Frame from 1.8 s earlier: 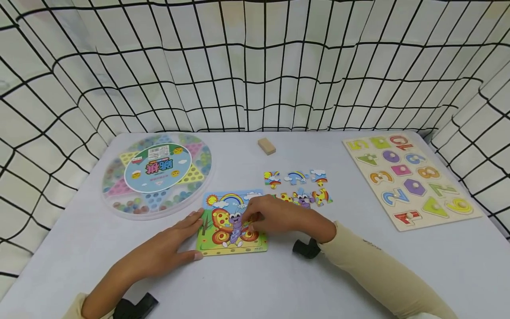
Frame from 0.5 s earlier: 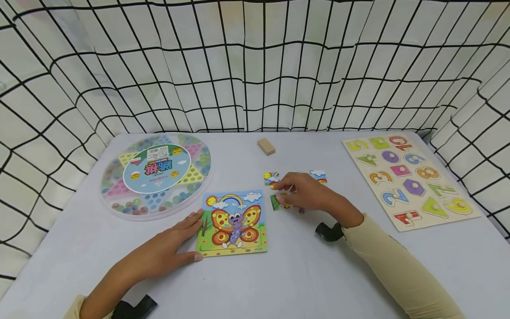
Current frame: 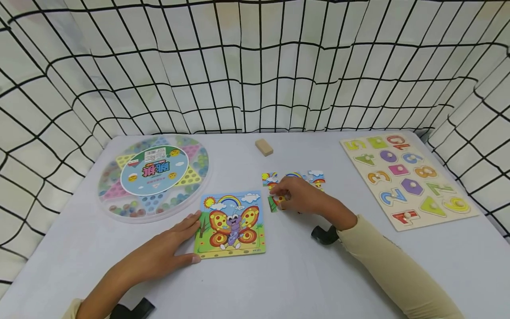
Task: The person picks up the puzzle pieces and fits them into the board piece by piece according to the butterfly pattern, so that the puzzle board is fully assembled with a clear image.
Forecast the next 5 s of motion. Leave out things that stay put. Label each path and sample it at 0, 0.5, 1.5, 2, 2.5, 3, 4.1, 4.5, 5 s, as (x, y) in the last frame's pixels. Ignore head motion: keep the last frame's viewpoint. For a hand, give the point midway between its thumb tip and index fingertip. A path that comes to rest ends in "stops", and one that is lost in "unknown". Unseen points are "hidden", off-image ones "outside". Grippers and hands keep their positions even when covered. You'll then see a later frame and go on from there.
green tree and wing puzzle piece: (277, 204) (276, 205) (278, 207) (273, 207) (264, 206) (240, 212) (210, 220) stops
right hand: (265, 200) (262, 202) (265, 203) (260, 203) (250, 201) (228, 205) (198, 212) (197, 215) (196, 217)

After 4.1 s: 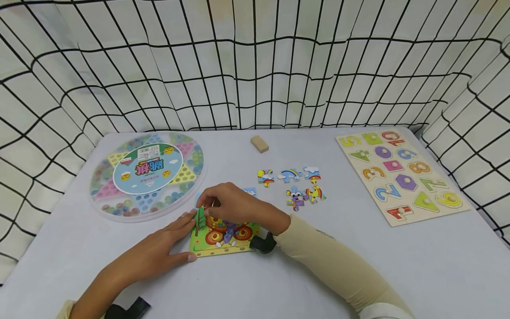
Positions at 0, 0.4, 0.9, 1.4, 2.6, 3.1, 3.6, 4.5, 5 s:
right hand: (193, 211) (192, 213) (191, 215) (194, 215) (197, 216) (208, 206) (220, 206) (258, 199) (279, 193)

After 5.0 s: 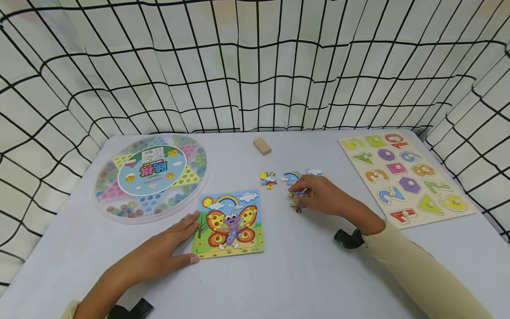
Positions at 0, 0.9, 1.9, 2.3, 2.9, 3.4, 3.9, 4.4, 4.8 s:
purple butterfly face puzzle piece: (296, 201) (295, 202) (291, 205) (289, 205) (286, 204) (276, 203) (263, 202) (244, 209) (229, 215)
right hand: (282, 196) (283, 197) (276, 201) (274, 200) (272, 195) (262, 192) (250, 192) (232, 196) (222, 202)

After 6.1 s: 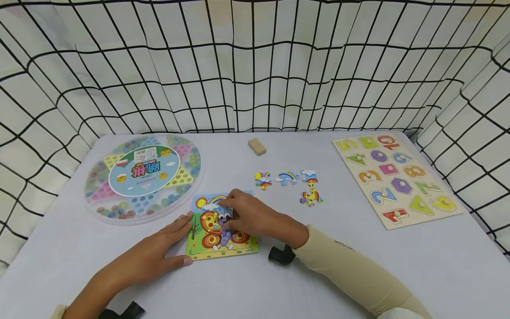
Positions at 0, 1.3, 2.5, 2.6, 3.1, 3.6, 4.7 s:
right hand: (211, 214) (213, 219) (221, 209) (227, 207) (254, 200) (282, 194) (298, 195)

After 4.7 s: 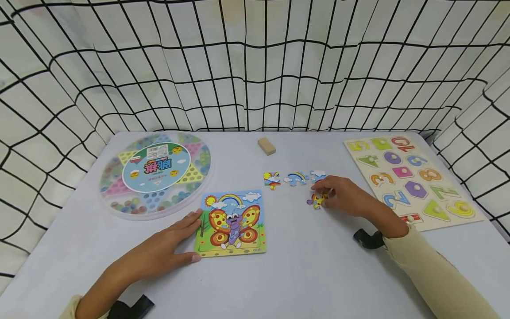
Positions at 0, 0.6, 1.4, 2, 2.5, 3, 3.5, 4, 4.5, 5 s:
yellow spotted wing puzzle piece: (319, 199) (320, 199) (308, 204) (282, 210) (262, 211) (250, 217) (247, 216) (248, 219) stops
right hand: (307, 196) (308, 197) (296, 199) (269, 206) (252, 205) (241, 209) (235, 211) stops

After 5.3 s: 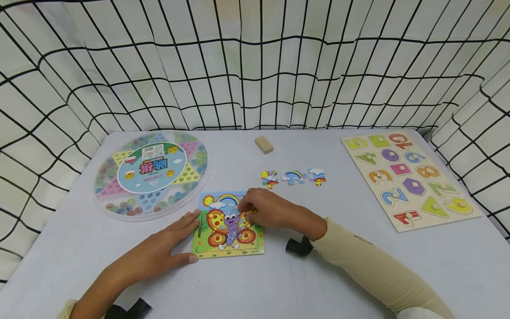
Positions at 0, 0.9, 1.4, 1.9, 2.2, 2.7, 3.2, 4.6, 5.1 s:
sun puzzle piece: (269, 178) (269, 178) (269, 178) (269, 178) (270, 179) (270, 180) (269, 181) (267, 187) (255, 185)
right hand: (232, 215) (232, 214) (247, 182) (254, 174) (256, 175) (259, 176) (258, 178) (254, 181) (242, 178)

